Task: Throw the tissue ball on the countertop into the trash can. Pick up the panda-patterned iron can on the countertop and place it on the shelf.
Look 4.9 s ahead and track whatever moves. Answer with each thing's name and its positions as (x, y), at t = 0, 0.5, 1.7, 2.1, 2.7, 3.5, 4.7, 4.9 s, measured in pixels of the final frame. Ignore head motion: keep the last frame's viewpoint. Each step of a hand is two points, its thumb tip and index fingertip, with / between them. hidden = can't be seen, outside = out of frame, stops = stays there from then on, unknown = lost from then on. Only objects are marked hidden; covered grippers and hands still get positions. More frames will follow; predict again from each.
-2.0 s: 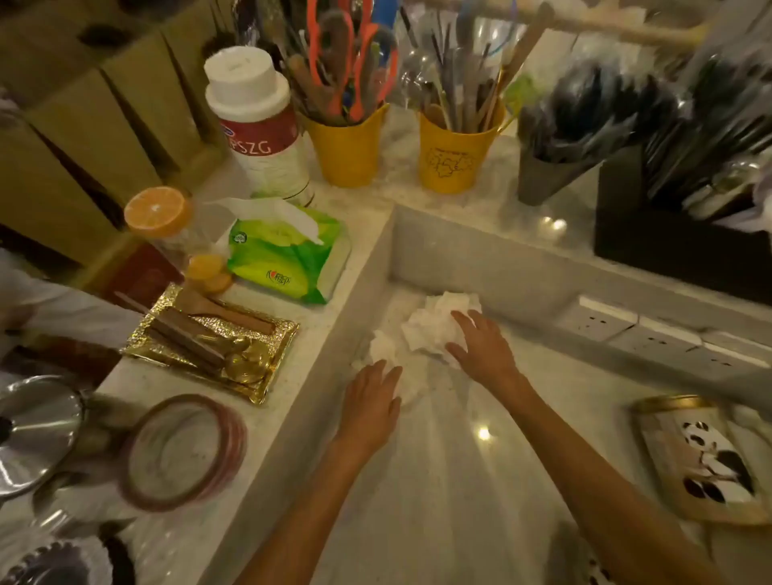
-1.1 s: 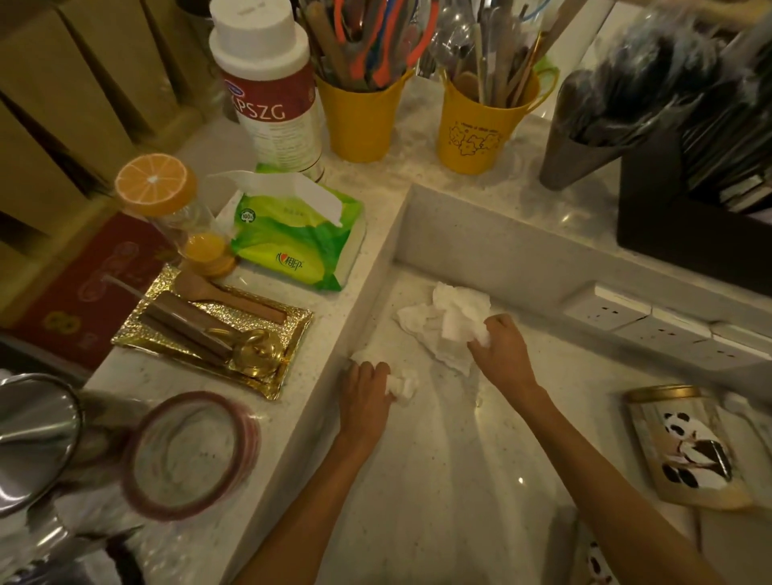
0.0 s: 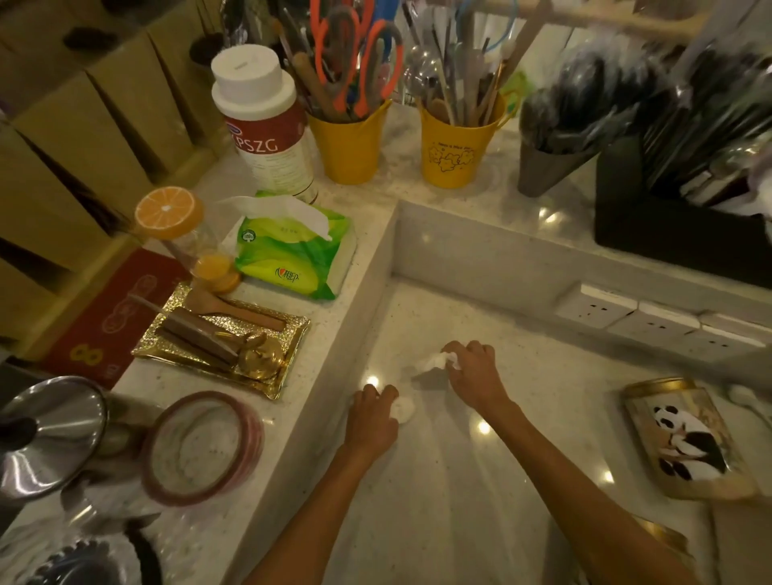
small crumpled white tissue: (401, 409) (372, 503) outside outside (257, 540) (257, 540) hidden hidden
large crumpled white tissue: (437, 363) (460, 497) outside (279, 573) (280, 536) (280, 536) hidden hidden
left hand: (389, 419)/(393, 398) (359, 562)/(366, 536) outside outside outside/(236, 576) outside outside outside
right hand: (450, 360)/(445, 352) (491, 563)/(478, 544) outside outside outside/(267, 560) outside outside outside

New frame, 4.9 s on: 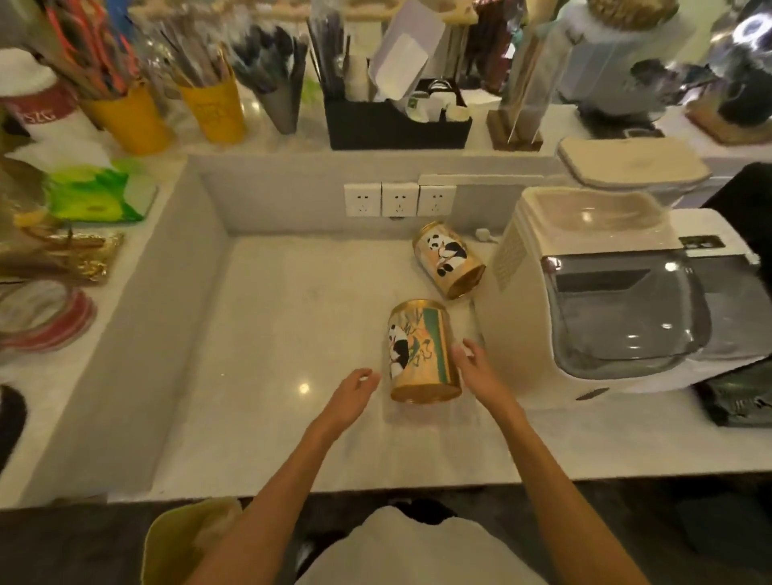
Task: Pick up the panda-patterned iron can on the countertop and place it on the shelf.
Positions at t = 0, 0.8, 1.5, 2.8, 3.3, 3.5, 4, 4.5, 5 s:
panda tin can with green stripe: (422, 351) (283, 471) hidden hidden hidden hidden hidden hidden hidden
left hand: (379, 373)/(374, 374) (297, 520)/(240, 510) unknown
right hand: (454, 343)/(460, 342) (294, 436)/(283, 450) unknown

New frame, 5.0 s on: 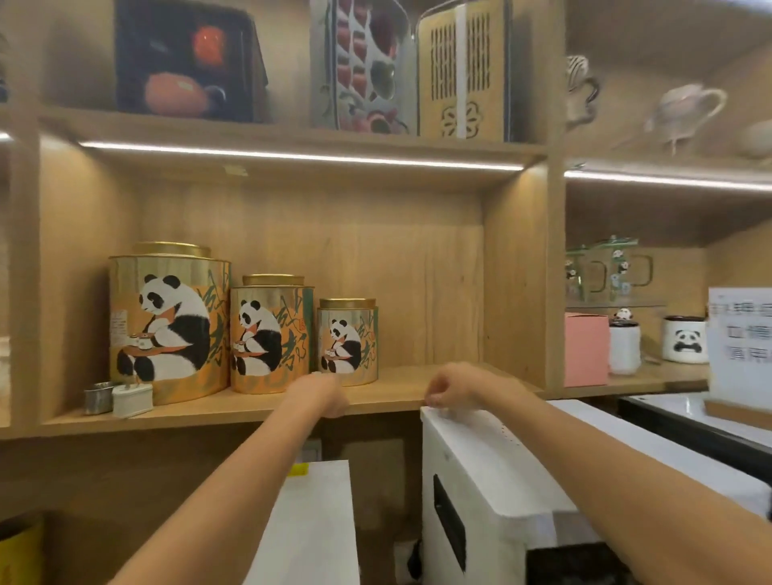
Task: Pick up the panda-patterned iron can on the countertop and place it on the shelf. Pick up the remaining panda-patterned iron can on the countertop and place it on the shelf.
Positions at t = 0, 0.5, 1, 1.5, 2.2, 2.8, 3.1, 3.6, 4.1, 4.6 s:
left hand: (342, 399)/(333, 389) outside unknown

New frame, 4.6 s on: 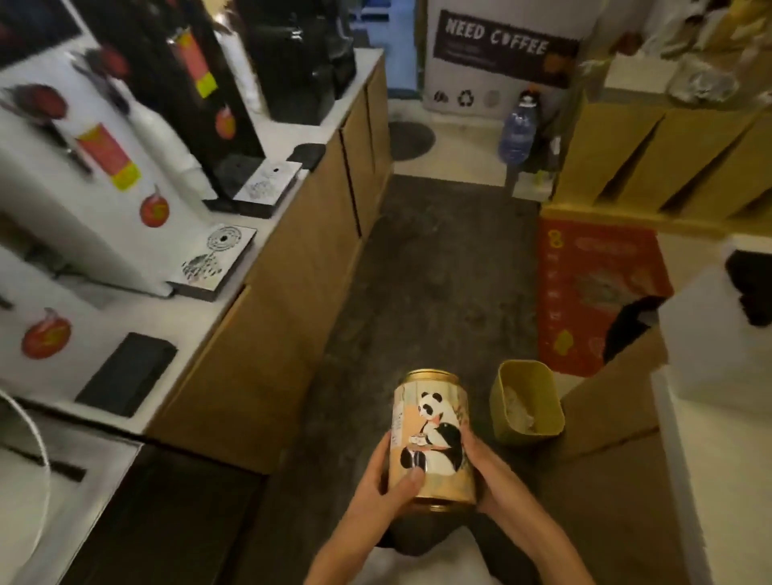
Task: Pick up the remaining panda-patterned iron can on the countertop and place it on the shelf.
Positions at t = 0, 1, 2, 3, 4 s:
small gold panda tin can: (432, 439) outside outside outside outside
left hand: (431, 472)/(405, 430) outside outside outside outside
right hand: (454, 433)/(444, 427) outside outside outside outside

